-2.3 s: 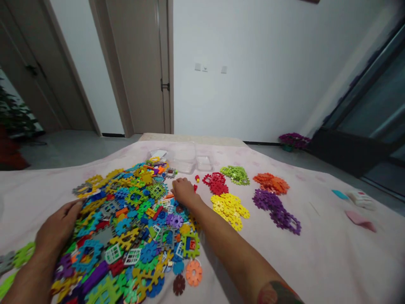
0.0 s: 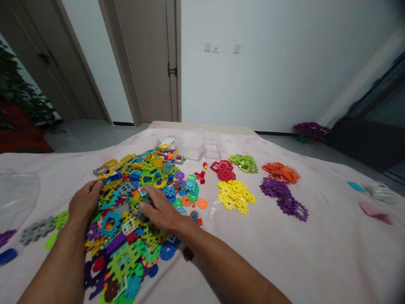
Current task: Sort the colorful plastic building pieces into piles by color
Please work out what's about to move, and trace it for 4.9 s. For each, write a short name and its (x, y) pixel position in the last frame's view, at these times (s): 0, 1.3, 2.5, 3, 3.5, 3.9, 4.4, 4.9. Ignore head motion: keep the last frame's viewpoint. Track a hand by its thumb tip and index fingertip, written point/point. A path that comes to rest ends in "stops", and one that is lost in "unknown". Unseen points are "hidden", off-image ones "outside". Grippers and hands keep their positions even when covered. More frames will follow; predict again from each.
heap of mixed colorful plastic pieces: (134, 215) (134, 215) (132, 217) (135, 215) (135, 216) (143, 212) (145, 206) (147, 196)
left hand: (102, 180)/(102, 181) (102, 181)/(102, 182) (102, 180)/(102, 182) (101, 181)/(99, 183) (108, 181)/(107, 179) (129, 167)/(134, 163) (93, 202)/(89, 201) (110, 174)/(120, 169)
right hand: (137, 208)/(142, 188) (176, 218)/(159, 215) (165, 208)/(162, 201) (164, 203)/(161, 198) (176, 280)/(172, 227) (172, 209)/(171, 198) (113, 296)/(104, 267) (142, 188)/(138, 178)

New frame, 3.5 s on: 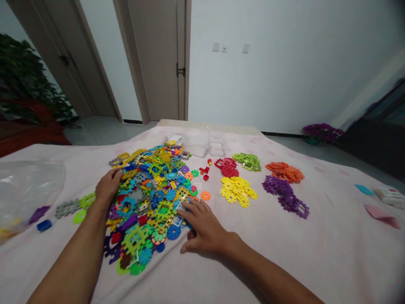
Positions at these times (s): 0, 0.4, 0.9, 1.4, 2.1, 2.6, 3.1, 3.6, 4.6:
heap of mixed colorful plastic pieces: (147, 201) (153, 199) (154, 194) (156, 186) (158, 185) (156, 187) (153, 189) (158, 184) (160, 187)
yellow flower-shaped plastic disc: hidden hidden hidden hidden hidden (133, 218) (230, 182) hidden hidden
left hand: (122, 171)/(121, 170) (141, 159)/(145, 156) (110, 189)/(106, 187) (125, 164)/(133, 161) (110, 168)/(120, 167) unknown
right hand: (181, 257)/(178, 213) (179, 198)/(178, 188) (129, 262)/(122, 239) (152, 178)/(149, 169) (130, 225)/(129, 218) (131, 221)/(138, 217) (229, 179)/(225, 179) (140, 202)/(131, 195) (137, 206)/(134, 209)

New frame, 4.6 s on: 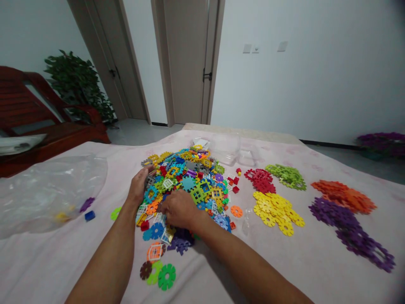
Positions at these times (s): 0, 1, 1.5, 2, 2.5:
heap of mixed colorful plastic pieces: (185, 193) (182, 196) (185, 201) stops
left hand: (148, 171)/(152, 167) (147, 182)/(150, 179) (169, 183)/(169, 174) (167, 176)/(164, 175) (163, 172)/(159, 175)
right hand: (166, 212)/(163, 215) (178, 217)/(164, 217) (221, 195)/(212, 191) (226, 197)/(218, 195) (227, 198)/(218, 195)

